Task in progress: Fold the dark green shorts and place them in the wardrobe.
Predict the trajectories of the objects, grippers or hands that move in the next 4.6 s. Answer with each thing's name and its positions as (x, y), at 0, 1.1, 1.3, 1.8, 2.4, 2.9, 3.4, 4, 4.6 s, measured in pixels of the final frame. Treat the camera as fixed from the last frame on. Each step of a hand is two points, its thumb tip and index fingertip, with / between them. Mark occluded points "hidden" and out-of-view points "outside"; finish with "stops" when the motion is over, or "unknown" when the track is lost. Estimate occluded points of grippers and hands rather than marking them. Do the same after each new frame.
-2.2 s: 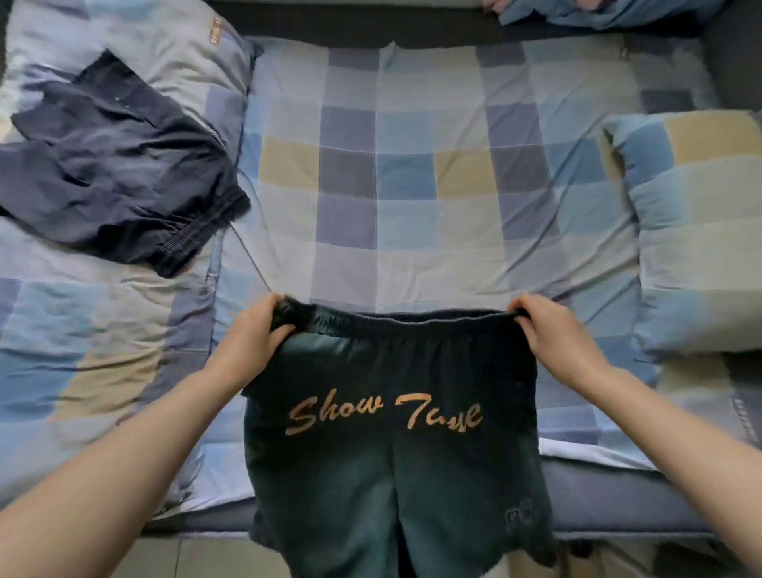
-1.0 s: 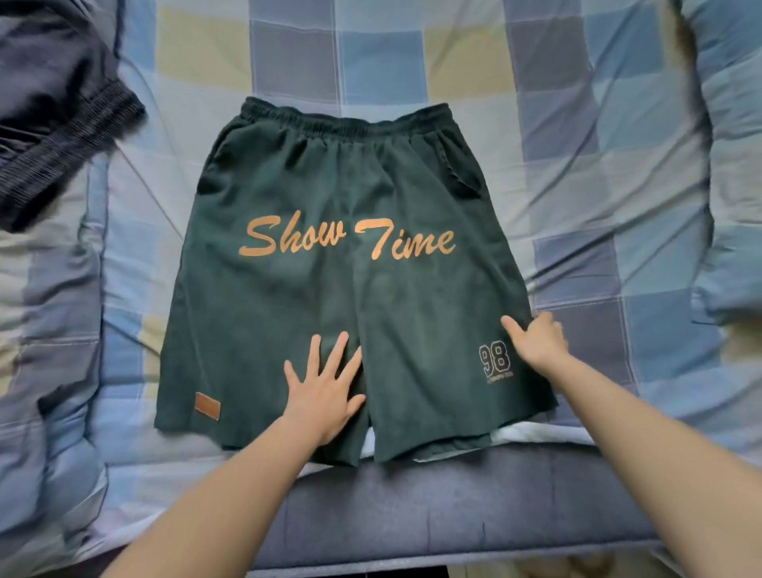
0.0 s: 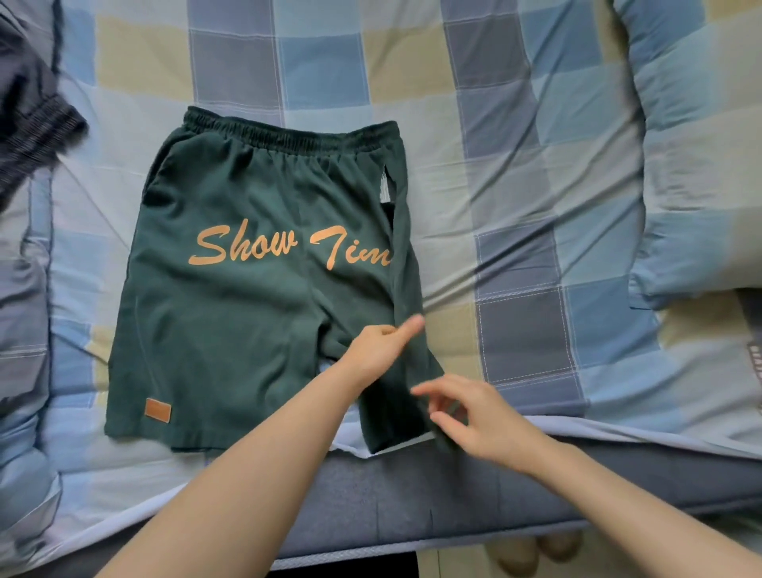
dark green shorts: (286, 280) (212, 311) (200, 311) (217, 307) (216, 298) (226, 298) (240, 351) (231, 345) (219, 333)
left hand: (422, 317)/(410, 345) (158, 401)/(143, 418) (112, 409)/(108, 418) (107, 398)/(101, 404) (115, 386)/(109, 404) (116, 395)/(127, 408) (129, 465)/(129, 480) (341, 439)/(330, 404) (279, 463)/(272, 483)
right hand: (436, 413)/(413, 400) (233, 117)/(237, 128) (186, 113)/(196, 125) (219, 147)/(212, 160) (287, 312)/(286, 327) (330, 318)/(328, 342) (346, 440)/(360, 438) (333, 374)/(342, 381) (280, 391)/(273, 394)

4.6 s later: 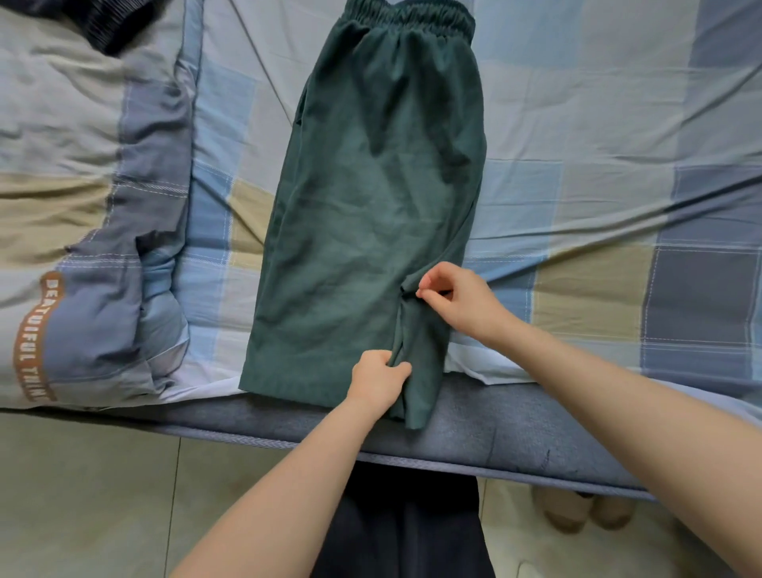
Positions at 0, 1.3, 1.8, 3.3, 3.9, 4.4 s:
dark green shorts: (371, 214) (390, 241) (391, 289) (384, 270) (378, 274) (384, 311)
left hand: (405, 365)/(399, 382) (309, 317)/(316, 320) (310, 403)/(305, 414) (297, 254)/(292, 253) (326, 290)/(280, 274) (318, 308)/(279, 281)
right hand: (427, 292)/(421, 292) (477, 316)/(463, 334) (489, 368)/(484, 381) (471, 227)/(473, 238) (435, 286)/(450, 238) (455, 297)/(465, 252)

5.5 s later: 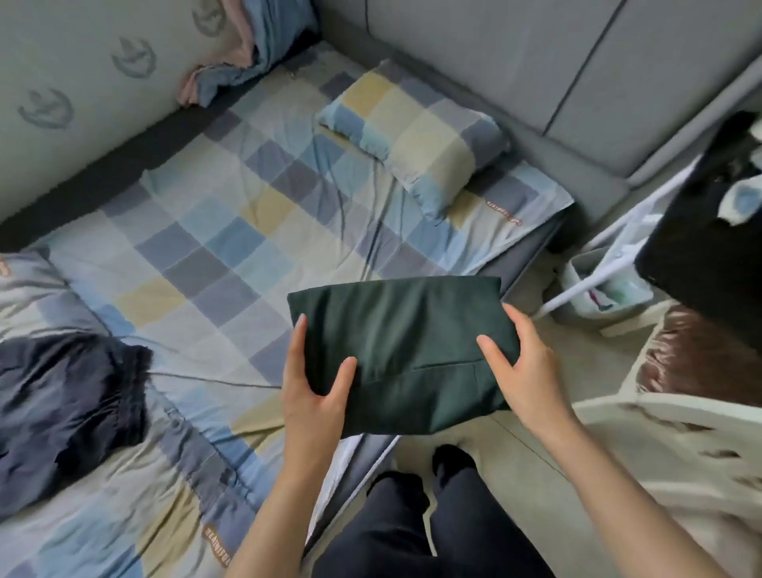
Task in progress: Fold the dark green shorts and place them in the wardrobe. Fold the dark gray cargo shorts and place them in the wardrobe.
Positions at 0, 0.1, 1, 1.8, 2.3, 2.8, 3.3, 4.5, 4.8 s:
dark green shorts: (402, 352) (447, 364) outside outside outside outside outside outside outside
left hand: (350, 359)/(306, 315) (397, 367)/(368, 315) outside outside outside outside outside outside outside
right hand: (482, 338)/(500, 306) (538, 364)/(562, 330) outside outside outside outside outside outside outside

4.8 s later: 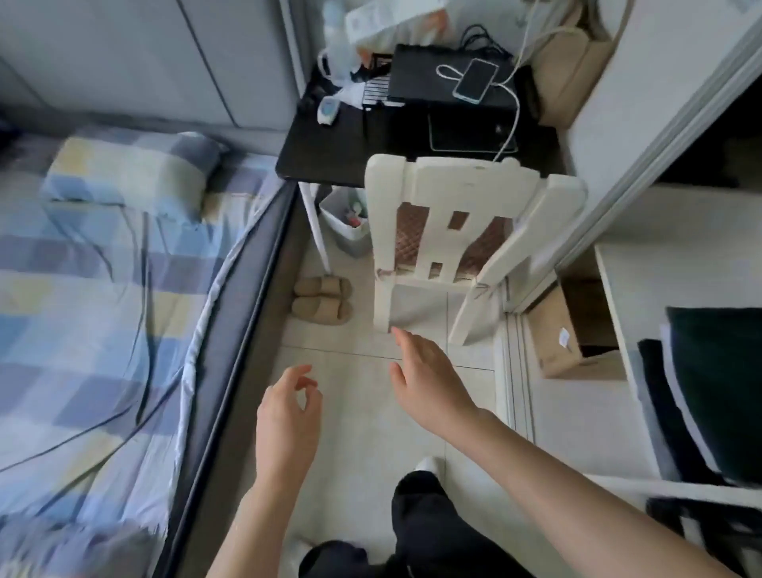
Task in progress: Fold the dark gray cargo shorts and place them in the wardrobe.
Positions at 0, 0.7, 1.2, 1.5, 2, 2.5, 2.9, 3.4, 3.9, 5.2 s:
left hand: (308, 389)/(311, 368) outside outside outside outside outside outside outside outside outside
right hand: (395, 358)/(397, 323) outside outside outside outside outside outside outside outside outside

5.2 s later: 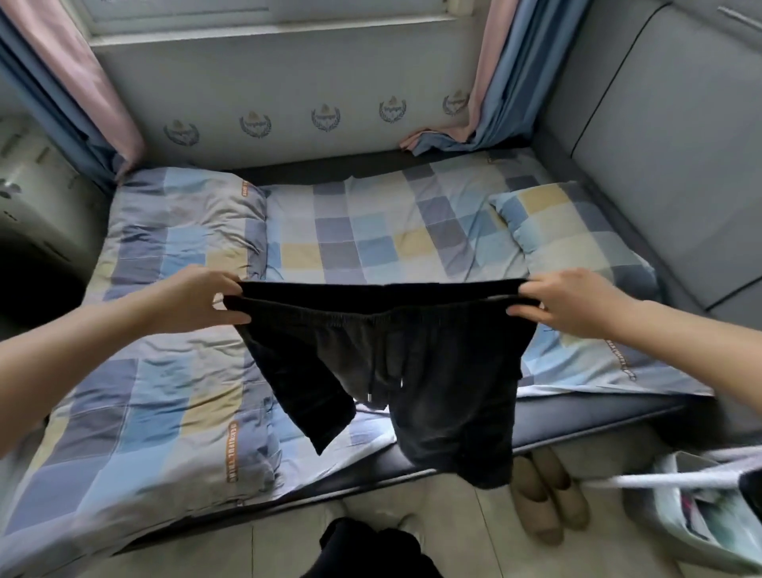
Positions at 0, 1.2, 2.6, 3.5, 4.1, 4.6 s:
dark gray cargo shorts: (393, 364) (390, 328) (384, 339) (394, 334) (375, 335) (352, 339)
left hand: (245, 318)/(235, 314) (279, 318)/(275, 334) (377, 344)/(369, 326) (416, 361)/(415, 357) (422, 358)/(423, 350) (379, 364)/(383, 365)
right hand: (512, 309)/(541, 307) (477, 273)/(472, 282) (431, 309)/(437, 302) (470, 367)/(472, 355) (427, 314)/(426, 321) (389, 284)/(390, 286)

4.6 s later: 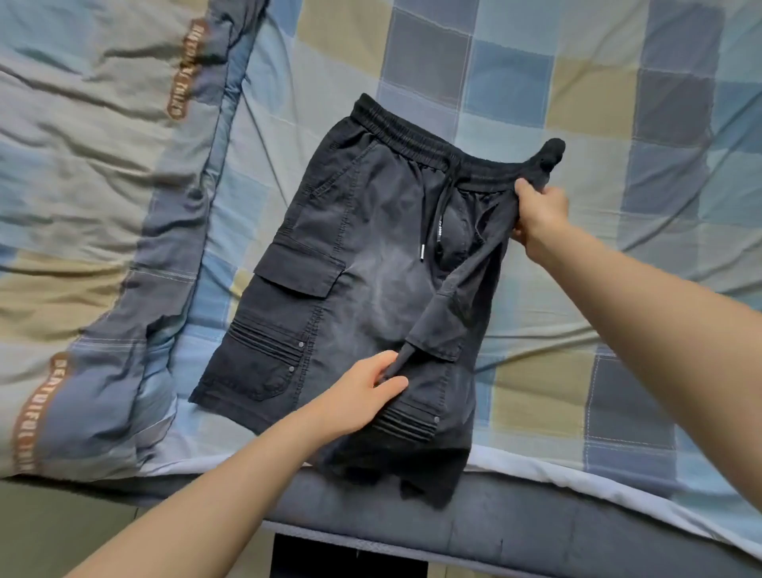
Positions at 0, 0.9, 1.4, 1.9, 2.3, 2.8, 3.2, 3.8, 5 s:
dark gray cargo shorts: (375, 298) (345, 288) (348, 287) (360, 290) (359, 289) (357, 297) (361, 292) (368, 310) (357, 307)
left hand: (410, 376)/(418, 378) (239, 355)/(230, 356) (233, 353)/(228, 361) (241, 363)/(241, 365) (234, 360)/(239, 364) (233, 362)/(239, 361) (231, 363)/(236, 364) (251, 425)/(249, 420) (384, 456)/(384, 459)
right hand: (516, 184)/(514, 190) (337, 138)/(332, 149) (402, 308)/(405, 339) (454, 338)/(438, 350) (424, 385)/(426, 370) (439, 377)/(434, 353) (514, 363)/(505, 367) (446, 443)/(444, 436) (405, 343)/(403, 352)

